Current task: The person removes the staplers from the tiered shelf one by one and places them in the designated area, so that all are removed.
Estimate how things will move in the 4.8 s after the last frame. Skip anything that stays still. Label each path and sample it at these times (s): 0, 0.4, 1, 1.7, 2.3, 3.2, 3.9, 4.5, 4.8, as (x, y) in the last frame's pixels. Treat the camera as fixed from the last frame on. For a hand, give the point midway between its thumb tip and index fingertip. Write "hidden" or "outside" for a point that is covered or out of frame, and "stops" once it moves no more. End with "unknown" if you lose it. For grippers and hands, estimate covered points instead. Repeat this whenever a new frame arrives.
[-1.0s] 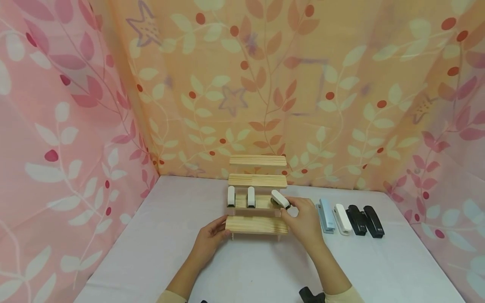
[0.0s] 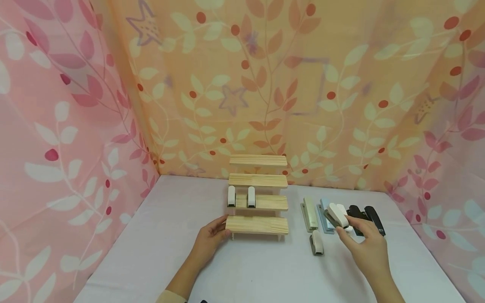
small white stapler: (336, 215) (342, 223) (341, 235) (339, 241) (337, 244) stops
right hand: (341, 224) (346, 234) (344, 244) (341, 251) (338, 255) (332, 240) (294, 214) (264, 203) (256, 202)

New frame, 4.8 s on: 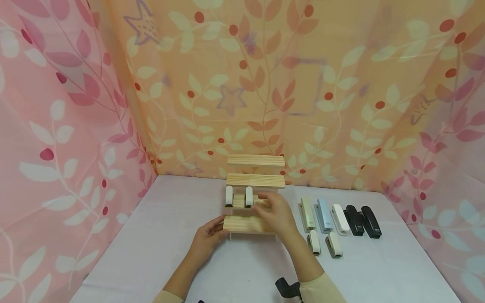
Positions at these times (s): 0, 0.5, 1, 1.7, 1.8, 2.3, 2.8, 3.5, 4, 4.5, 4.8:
small white stapler: (249, 197) (249, 197) (249, 197) (249, 197) (251, 197) (258, 197) (280, 197) (315, 208) (343, 217) (357, 229) (357, 234)
right hand: (253, 202) (248, 202) (246, 202) (251, 202) (252, 202) (261, 201) (285, 201) (322, 213) (351, 223) (364, 237) (365, 240)

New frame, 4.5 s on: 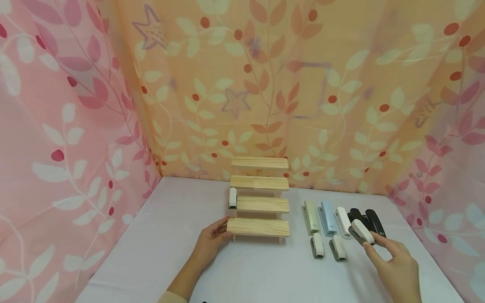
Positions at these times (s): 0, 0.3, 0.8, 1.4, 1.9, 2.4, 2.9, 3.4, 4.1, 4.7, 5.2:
small white stapler: (361, 232) (361, 237) (363, 243) (362, 248) (360, 249) stops
right hand: (369, 240) (369, 244) (370, 248) (368, 251) (363, 256) (362, 259) (366, 249) (348, 224) (279, 197) (248, 198) (236, 200)

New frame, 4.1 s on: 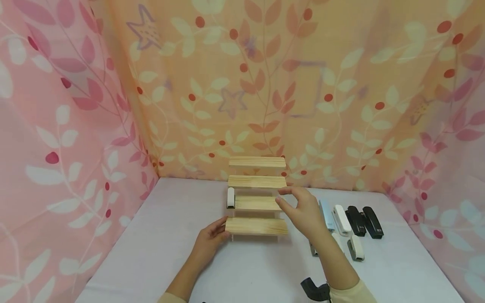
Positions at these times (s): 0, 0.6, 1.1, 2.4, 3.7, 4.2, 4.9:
small white stapler: (230, 198) (230, 198) (230, 198) (232, 198) (259, 201) (295, 207) (338, 215)
right hand: (277, 196) (246, 197) (234, 200) (229, 202) (262, 205) (300, 211) (346, 222)

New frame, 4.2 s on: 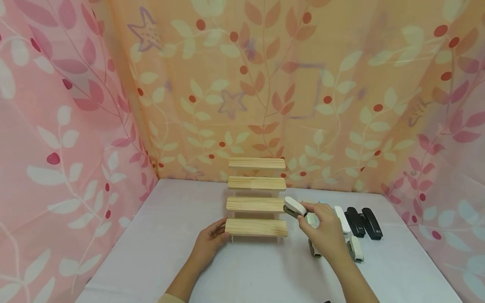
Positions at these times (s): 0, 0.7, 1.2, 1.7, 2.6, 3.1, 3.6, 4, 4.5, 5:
small white stapler: (295, 208) (338, 216) (356, 224) (366, 229) (373, 242) (371, 245) stops
right hand: (300, 212) (346, 223) (363, 231) (372, 236) (380, 246) (376, 251) (374, 257) (373, 255) (375, 248) (376, 246)

